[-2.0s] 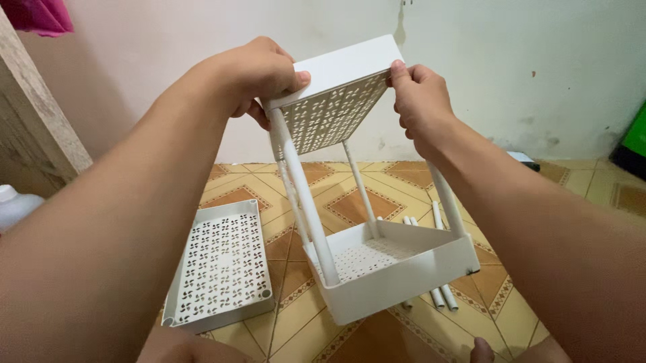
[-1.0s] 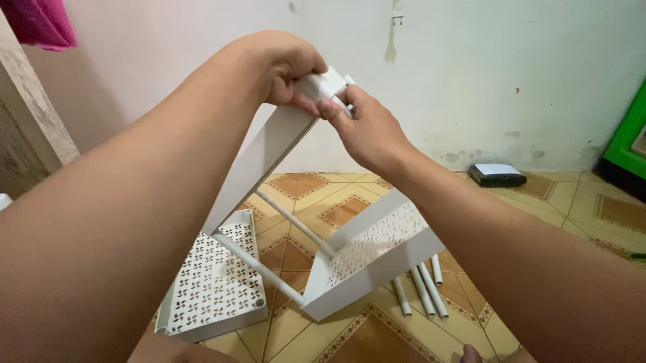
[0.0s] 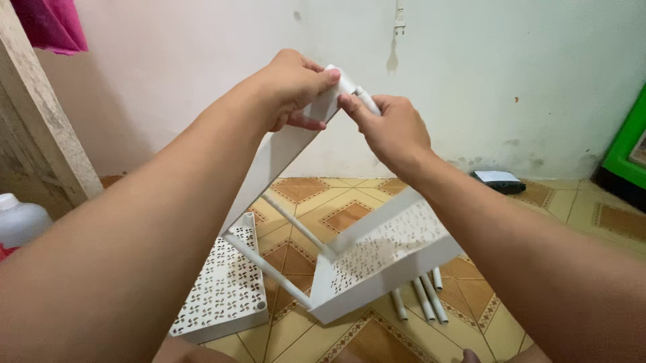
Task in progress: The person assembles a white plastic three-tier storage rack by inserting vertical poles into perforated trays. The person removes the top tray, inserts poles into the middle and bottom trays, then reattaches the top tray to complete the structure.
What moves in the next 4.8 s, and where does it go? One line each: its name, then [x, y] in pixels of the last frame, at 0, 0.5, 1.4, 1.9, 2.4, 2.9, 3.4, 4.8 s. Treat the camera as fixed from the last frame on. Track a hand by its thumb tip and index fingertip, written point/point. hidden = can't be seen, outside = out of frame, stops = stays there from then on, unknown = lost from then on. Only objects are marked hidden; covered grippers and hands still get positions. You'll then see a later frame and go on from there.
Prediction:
white perforated tray: [283, 146] [318, 143] [315, 143] [304, 144] [312, 144] [308, 153] [321, 133] [285, 135]
white perforated tray marked 2000: [384, 254] [403, 241] [369, 282] [399, 271] [408, 270] [411, 256] [420, 237] [421, 203]
white plastic pole: [368, 103] [445, 140] [369, 252] [410, 214] [405, 186] [399, 156] [413, 146] [437, 169]
white plastic pole: [383, 108] [409, 138] [399, 164] [387, 159] [375, 154] [360, 148] [369, 161] [416, 95]
white plastic pole: [268, 270] [292, 259] [277, 265] [301, 247] [311, 253] [327, 257] [351, 242] [317, 245]
white plastic pole: [298, 224] [310, 226] [332, 211] [346, 203] [342, 209] [332, 211] [341, 222] [334, 187]
left hand: [338, 71]/[329, 84] [301, 178]/[283, 179] [330, 114]/[319, 117] [346, 88]/[332, 110] [349, 91]/[339, 119] [340, 91]/[335, 120] [312, 155]/[302, 166] [301, 73]/[290, 85]
right hand: [341, 99]/[359, 132] [392, 86]/[401, 118] [318, 150]/[313, 171] [350, 115]/[348, 137] [355, 105]/[359, 138] [343, 102]/[366, 145] [365, 84]/[386, 102] [358, 124]/[379, 151]

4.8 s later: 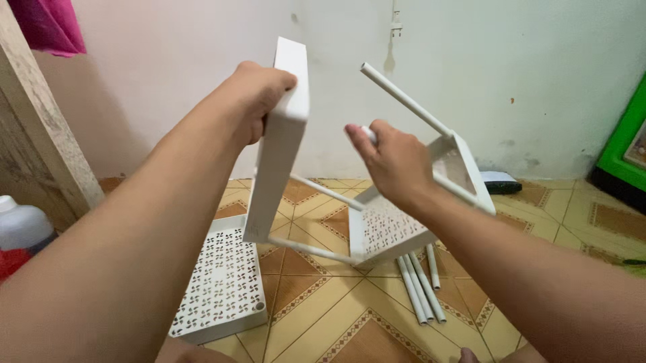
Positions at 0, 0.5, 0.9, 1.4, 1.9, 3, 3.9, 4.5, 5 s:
white perforated tray: [278, 141] [298, 167] [285, 211] [236, 134] [222, 224] [283, 256] stops
white perforated tray marked 2000: [414, 207] [376, 197] [386, 199] [407, 210] [421, 229] [317, 185] [304, 160] [279, 149] [277, 145]
white plastic pole: [429, 173] [443, 160] [453, 152] [463, 142] [477, 178] [438, 164] [427, 113] [441, 106] [434, 88]
white plastic pole: [407, 101] [341, 98] [355, 111] [404, 109] [452, 141] [423, 128] [434, 112] [426, 115] [422, 99]
white plastic pole: [311, 250] [323, 260] [325, 260] [320, 243] [326, 220] [252, 83] [252, 54] [227, 38] [216, 40]
white plastic pole: [327, 192] [321, 218] [317, 208] [312, 196] [339, 189] [295, 86] [304, 76] [288, 68] [281, 65]
left hand: [293, 79]/[282, 91] [310, 255]/[299, 235] [283, 243]/[283, 239] [226, 162]/[228, 151] [228, 235]/[229, 224] [350, 195]/[340, 220] [344, 176]/[302, 191] [332, 173]/[287, 183] [329, 164]/[284, 177]
right hand: [350, 130]/[372, 156] [390, 100]/[398, 125] [386, 100]/[395, 125] [425, 114]/[432, 125] [464, 126]/[473, 129] [450, 83]/[452, 98] [360, 155]/[373, 158] [368, 151]/[384, 153] [357, 141]/[377, 137]

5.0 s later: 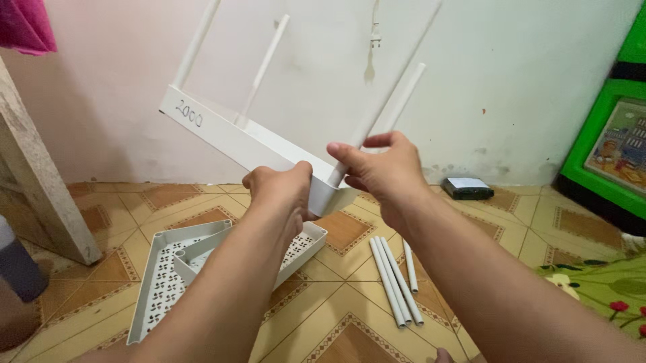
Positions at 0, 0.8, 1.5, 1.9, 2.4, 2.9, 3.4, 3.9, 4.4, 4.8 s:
white perforated tray marked 2000: [257, 149] [273, 122] [269, 101] [272, 110] [253, 129] [269, 160] [288, 162] [300, 153] [293, 137] [288, 130]
white plastic pole: [386, 96] [356, 67] [377, 72] [396, 64] [398, 232] [356, 281] [308, 291] stops
white plastic pole: [399, 109] [399, 86] [399, 91] [396, 103] [362, 96] [367, 126] [391, 129] [384, 117] [389, 94] [388, 86]
white plastic pole: [197, 42] [225, 37] [224, 15] [228, 23] [185, 41] [214, 64] [247, 66] [266, 83] [322, 96] [318, 89]
white plastic pole: [262, 71] [279, 53] [282, 36] [287, 43] [250, 59] [268, 96] [302, 99] [319, 120] [350, 117] [376, 116]
left hand: [309, 170]/[264, 181] [318, 139]/[291, 152] [316, 128]/[285, 137] [307, 126]/[281, 137] [281, 131]/[269, 142] [284, 150]/[281, 167] [289, 143]/[294, 164] [257, 97]/[263, 126] [320, 117]/[255, 123] [314, 114]/[243, 115]
right hand: [336, 147]/[356, 143] [340, 120]/[363, 127] [337, 118]/[360, 125] [366, 86]/[361, 91] [392, 233]/[390, 238] [373, 273]/[374, 285] [353, 175]/[367, 184] [352, 157]/[358, 168] [347, 136]/[356, 154] [341, 121]/[347, 139]

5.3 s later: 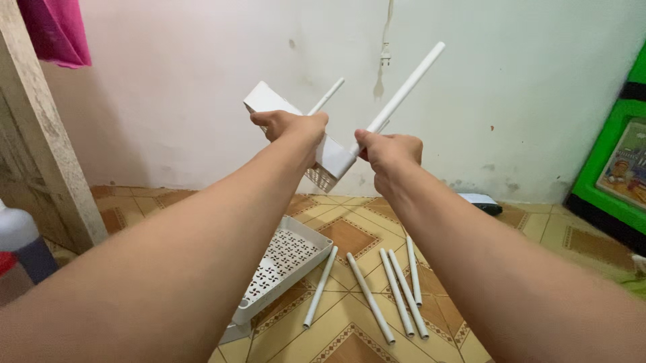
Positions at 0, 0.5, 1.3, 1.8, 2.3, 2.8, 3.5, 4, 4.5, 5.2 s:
white perforated tray marked 2000: [299, 136] [280, 147] [290, 176] [281, 127] [272, 116] [261, 112] [255, 141] [260, 179] [263, 171] [278, 174]
white plastic pole: [399, 98] [400, 210] [358, 298] stops
white plastic pole: [326, 97] [319, 106] [350, 133] [367, 127] [376, 138] [360, 146] [383, 146] [389, 172] [392, 154] [407, 131]
white plastic pole: [385, 124] [367, 145] [403, 166] [416, 127] [417, 128] [400, 148] [393, 262] [372, 300] [358, 301] [358, 301]
left hand: [325, 121]/[265, 120] [290, 135]/[239, 136] [239, 119]/[236, 125] [186, 64]/[212, 105] [316, 125]/[242, 115] [300, 134]/[228, 107] [247, 128]/[196, 116] [251, 146]/[220, 147] [240, 142]/[220, 148] [238, 146]/[225, 154]
right hand: [357, 135]/[364, 146] [400, 199]/[393, 207] [389, 215]/[388, 231] [392, 159]/[393, 178] [378, 162]/[371, 188] [362, 171]/[356, 177] [385, 263]/[380, 271] [373, 311]/[378, 318] [355, 195]/[367, 199] [360, 184]/[361, 183]

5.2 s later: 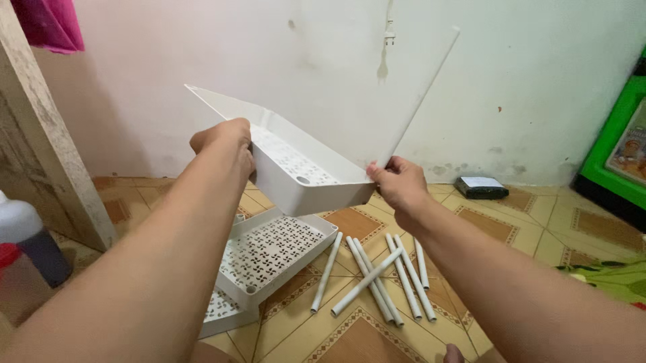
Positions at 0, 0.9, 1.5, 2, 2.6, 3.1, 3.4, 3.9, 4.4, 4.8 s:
white perforated tray marked 2000: [283, 156] [293, 163] [288, 154] [298, 152] [286, 153] [309, 127] [303, 130] [305, 142] [301, 134] [300, 118]
white plastic pole: [416, 106] [435, 100] [432, 81] [395, 63] [399, 60] [399, 52] [396, 64] [382, 80] [390, 74] [401, 57]
left hand: [240, 128]/[227, 137] [242, 133]/[234, 139] [237, 132]/[233, 137] [227, 129]/[225, 133] [218, 124]/[226, 134] [209, 106]/[247, 121] [235, 96]/[267, 135] [323, 130]/[278, 158] [322, 123]/[279, 146] [322, 110]/[278, 121]
right hand: [367, 164]/[367, 163] [372, 161]/[381, 168] [384, 153]/[395, 162] [389, 107]/[372, 112] [374, 136]/[385, 143] [376, 106]/[374, 119] [376, 119]/[376, 130] [355, 125]/[370, 142] [354, 133]/[367, 142] [356, 116]/[353, 125]

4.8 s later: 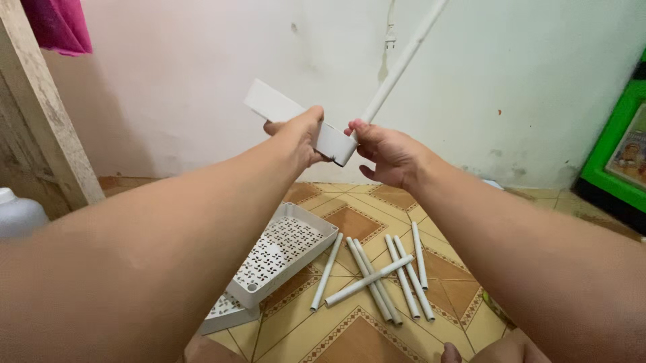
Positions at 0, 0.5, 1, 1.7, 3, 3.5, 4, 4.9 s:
white plastic pole: [399, 66] [398, 61] [379, 57] [376, 59] [400, 59] [391, 58] [398, 56] [415, 43]
left hand: [322, 116]/[279, 126] [322, 110]/[272, 116] [314, 108]/[277, 125] [317, 110]/[318, 121] [321, 107]/[280, 122] [317, 105]/[276, 119] [322, 103]/[282, 115] [311, 108]/[276, 133]
right hand: [355, 122]/[352, 131] [351, 119]/[365, 130] [342, 115]/[363, 129] [356, 100]/[347, 110] [349, 119]/[362, 128] [348, 109]/[358, 117] [353, 121]/[368, 133] [379, 85]/[377, 91]

